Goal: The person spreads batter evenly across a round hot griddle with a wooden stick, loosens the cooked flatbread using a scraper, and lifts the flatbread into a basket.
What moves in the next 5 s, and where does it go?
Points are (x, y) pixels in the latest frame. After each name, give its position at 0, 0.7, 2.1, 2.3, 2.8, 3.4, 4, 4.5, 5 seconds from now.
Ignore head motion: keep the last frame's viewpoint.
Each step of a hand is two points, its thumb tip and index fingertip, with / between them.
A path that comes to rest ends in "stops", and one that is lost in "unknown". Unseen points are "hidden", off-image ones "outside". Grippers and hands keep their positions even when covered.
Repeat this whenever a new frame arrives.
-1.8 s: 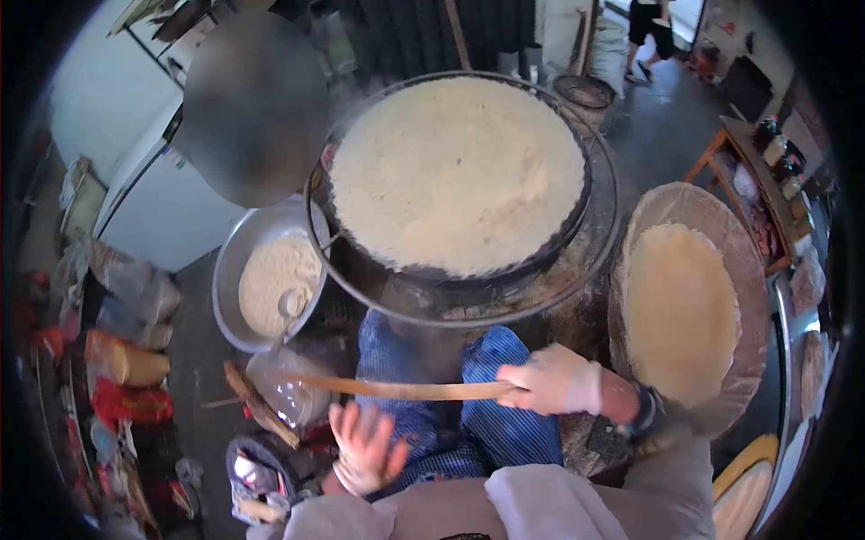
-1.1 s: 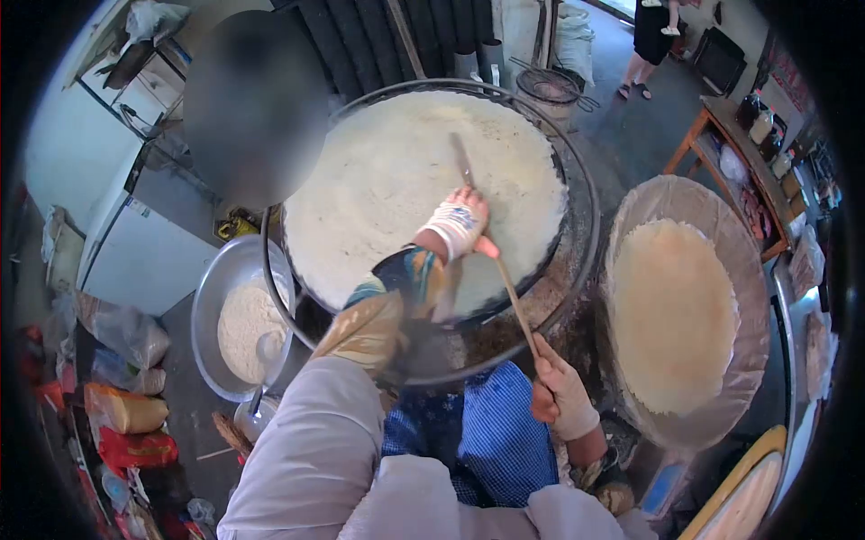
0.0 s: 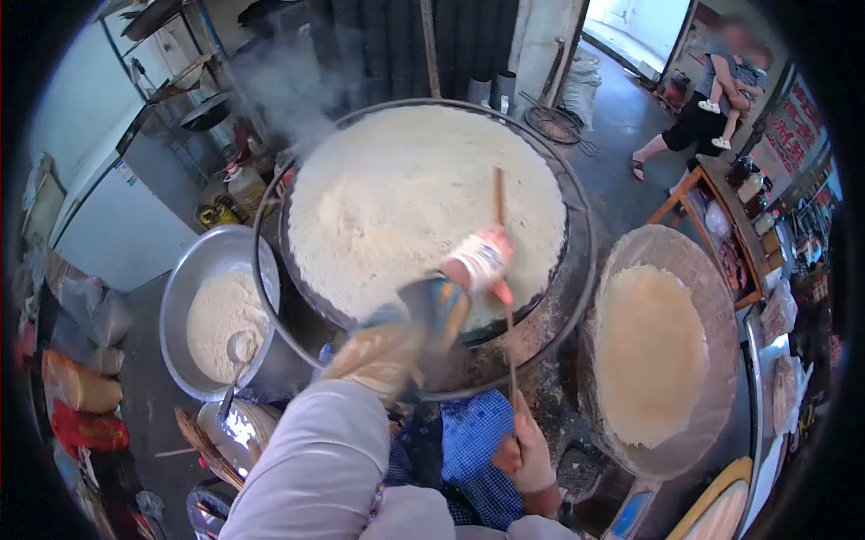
long wooden spreading stick: (507, 290) (377, 354) (364, 315) (332, 332) (434, 354) (479, 302) (406, 369) (472, 333) (355, 366)
left hand: (506, 305)/(500, 251) (381, 374)/(352, 293) (313, 338)/(290, 294) (338, 383)/(319, 362) (444, 407)/(435, 363) (470, 298)/(463, 241) (406, 393)/(384, 312) (467, 343)/(464, 282) (345, 358)/(321, 290)
right hand: (519, 419)/(512, 397) (442, 469)/(445, 439) (421, 421)/(424, 395) (403, 416)/(401, 388) (494, 478)/(492, 452) (526, 416)/(509, 395) (469, 490)/(475, 461) (508, 465)/(497, 441) (420, 467)/(421, 437)

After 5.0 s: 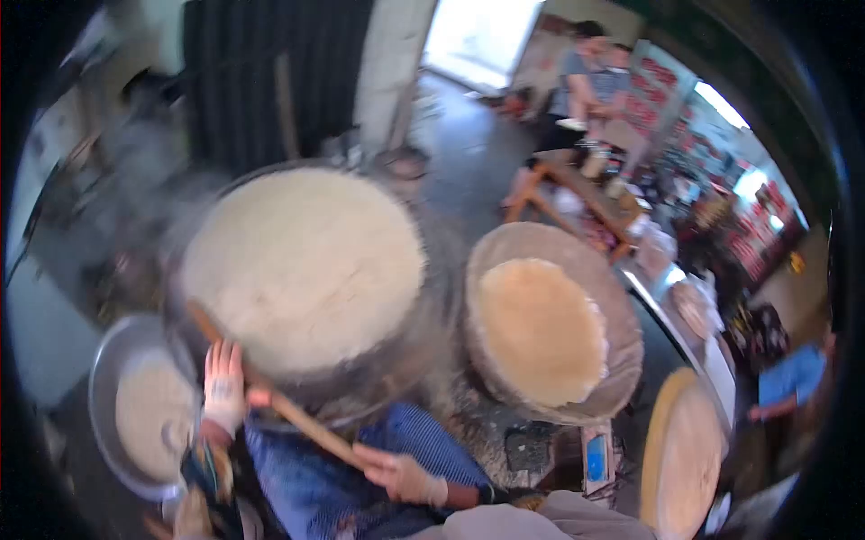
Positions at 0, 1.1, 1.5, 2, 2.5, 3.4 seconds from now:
long wooden spreading stick: (281, 402) (247, 397) (321, 386) (378, 315) (238, 370) (350, 298)
left hand: (270, 402)/(233, 346) (273, 436)/(248, 414) (352, 436)/(323, 406) (369, 309)/(353, 273) (218, 354)/(195, 314) (338, 289)/(322, 253)
right hand: (371, 471)/(359, 447) (339, 456)/(330, 436) (437, 467)/(426, 451) (444, 380)/(428, 372) (300, 407)/(292, 387) (407, 354)/(396, 344)

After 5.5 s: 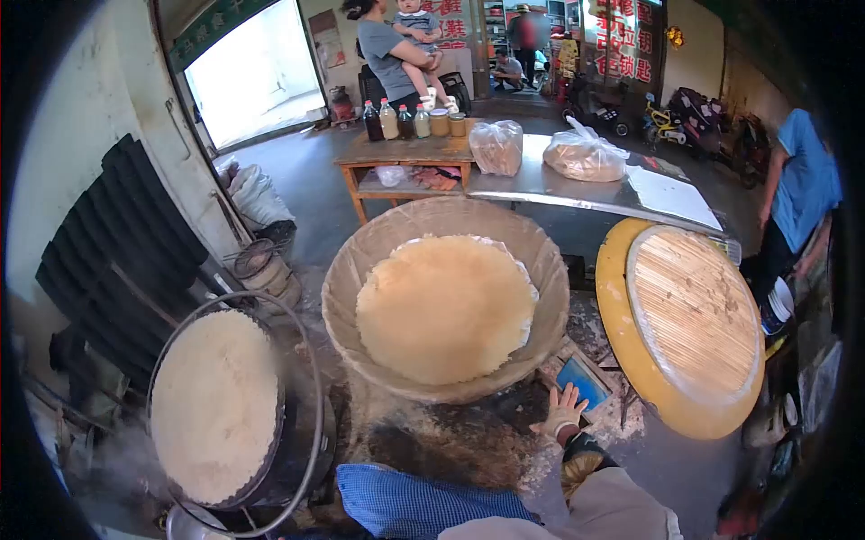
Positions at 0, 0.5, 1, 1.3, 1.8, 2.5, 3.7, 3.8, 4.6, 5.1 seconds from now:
large thin pale flatbread: (215, 405) (215, 405) (215, 405) (215, 405) (215, 405) (220, 420) (223, 435) (220, 433) (203, 427) (198, 415)
blue scraper with metal blade: (581, 383) (567, 384) (381, 465) (269, 485) (260, 490) (264, 481) (260, 483) (261, 485) (233, 491) (204, 487)
left hand: outside/(278, 533) outside/(282, 537) outside outside (202, 536)/(191, 518) (325, 507)/(320, 506) outside outside outside/(189, 525) (294, 521)/(285, 516)
right hand: (537, 423)/(559, 388) (576, 405)/(585, 386) (385, 472)/(374, 466) (274, 475)/(264, 473) (262, 479)/(257, 478) (263, 466)/(261, 466) (257, 469)/(255, 471) (256, 472)/(256, 472) (242, 482)/(232, 477) (216, 478)/(206, 472)

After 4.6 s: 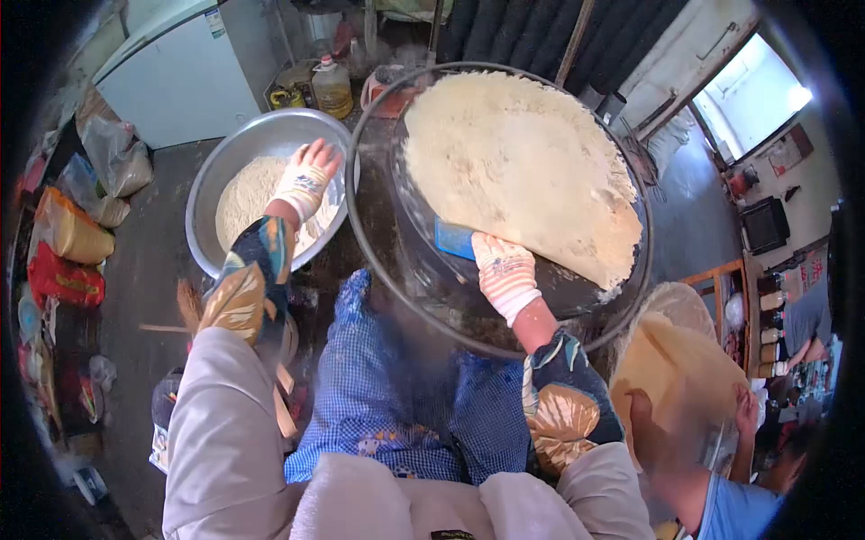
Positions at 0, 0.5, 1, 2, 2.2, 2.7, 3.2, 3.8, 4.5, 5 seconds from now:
large thin pale flatbread: (523, 173) (529, 159) (536, 153) (529, 146) (546, 157) (556, 155) (570, 163) (566, 160) (601, 250) (530, 245)
blue scraper with metal blade: (458, 240) (431, 184) (428, 169) (441, 169) (455, 153) (465, 135) (484, 134) hidden hidden (555, 520)
left hand: (319, 179)/(340, 158) (452, 343)/(453, 326) (391, 329)/(380, 292) (315, 214)/(325, 174) (326, 174)/(354, 147) (470, 394)/(485, 371) (454, 391)/(463, 365) (456, 402)/(464, 377) (511, 471)/(533, 457) (458, 236)/(472, 209)
right hand: (486, 259)/(481, 236) (460, 204)/(456, 182) (456, 189)/(453, 177) (466, 183)/(457, 173) (473, 173)/(472, 163) (485, 152)/(484, 149) (489, 150)/(487, 145) (581, 235)/(582, 224) (550, 533)/(567, 535) (598, 475)/(602, 474)

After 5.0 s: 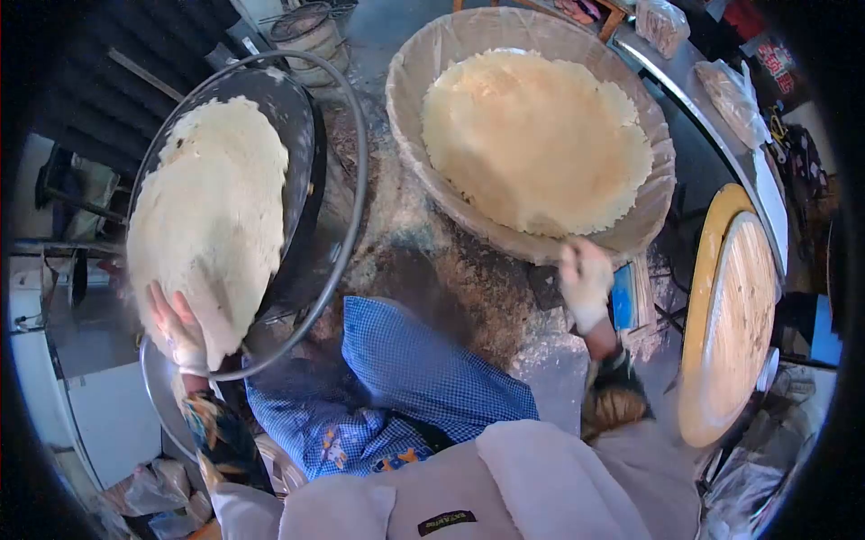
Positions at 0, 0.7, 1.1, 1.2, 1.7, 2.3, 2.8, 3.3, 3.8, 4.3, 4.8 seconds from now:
large thin pale flatbread: (207, 227) (228, 216) (224, 219) (222, 225) (224, 233) (454, 97) (526, 125) (528, 140) (526, 132) stops
blue scraper with metal blade: (623, 297) (623, 297) (623, 297) (623, 297) (623, 297) (623, 297) (623, 297) (623, 297) (620, 283) (595, 302) (345, 169)
left hand: (178, 296)/(155, 282) (204, 276)/(182, 264) (198, 276)/(179, 265) (200, 276)/(176, 263) (216, 277)/(186, 266) (293, 414)/(263, 401) (293, 409)/(267, 398) (291, 408)/(270, 396) (294, 406)/(271, 396) (297, 418)/(270, 410) (183, 406)/(161, 392)
right hand: (566, 250)/(572, 242) (502, 181)/(509, 171) (452, 170)/(457, 175) (448, 161)/(455, 165) (316, 244)/(317, 237) outside (493, 145)/(498, 143) (503, 214)/(505, 215) (617, 303)/(648, 296) (581, 322)/(588, 312) (334, 182)/(334, 171)

